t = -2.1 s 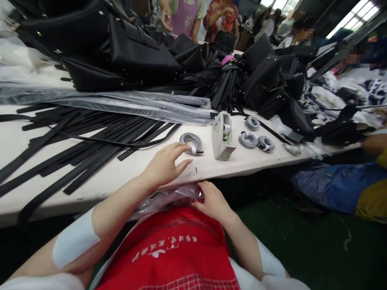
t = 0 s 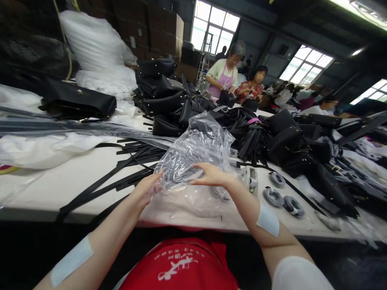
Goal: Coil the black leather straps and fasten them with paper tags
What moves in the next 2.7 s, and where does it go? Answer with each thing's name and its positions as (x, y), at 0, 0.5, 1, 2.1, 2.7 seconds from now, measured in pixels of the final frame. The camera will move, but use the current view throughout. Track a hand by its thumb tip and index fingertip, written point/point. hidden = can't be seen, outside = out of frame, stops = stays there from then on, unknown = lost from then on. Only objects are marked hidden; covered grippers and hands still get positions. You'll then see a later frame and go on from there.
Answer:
clear plastic bag: (192, 165) (189, 184) (190, 179) (198, 201) (192, 184)
left hand: (167, 171)/(163, 177) (168, 169)/(166, 180) (177, 143)/(174, 146) (186, 206)/(197, 172) (166, 156)/(170, 153)
right hand: (190, 185)/(191, 168) (176, 223)/(174, 222) (171, 227)/(168, 213) (201, 175)/(203, 169) (225, 170)/(223, 171)

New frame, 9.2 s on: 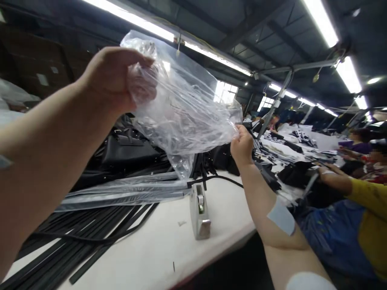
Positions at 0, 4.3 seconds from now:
clear plastic bag: (181, 105) (238, 196)
left hand: (130, 82)/(156, 91) (155, 253)/(154, 288)
right hand: (236, 137)/(230, 128) (225, 259)/(215, 256)

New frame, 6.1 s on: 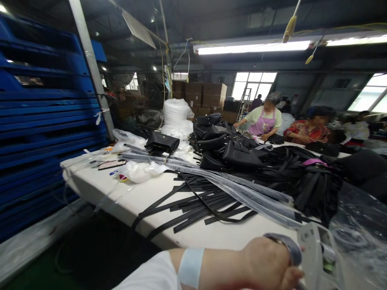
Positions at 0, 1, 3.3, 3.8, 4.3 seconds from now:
black strap in translucent sleeve: (285, 246) (271, 226) outside outside outside
left hand: (309, 278)/(308, 266) (253, 172)/(266, 177) unknown

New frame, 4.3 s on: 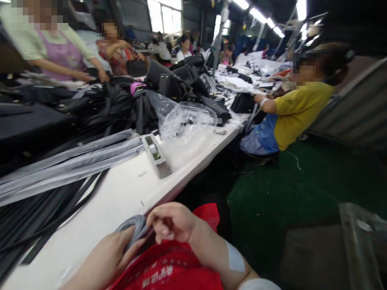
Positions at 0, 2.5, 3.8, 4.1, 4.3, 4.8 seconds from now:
black strap in translucent sleeve: (133, 229) hidden hidden hidden hidden outside

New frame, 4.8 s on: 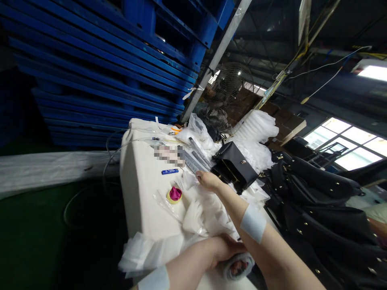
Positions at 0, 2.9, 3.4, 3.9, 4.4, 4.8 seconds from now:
black strap in translucent sleeve: (238, 267) (245, 267) outside hidden hidden hidden
right hand: (198, 176)/(199, 178) outside unknown

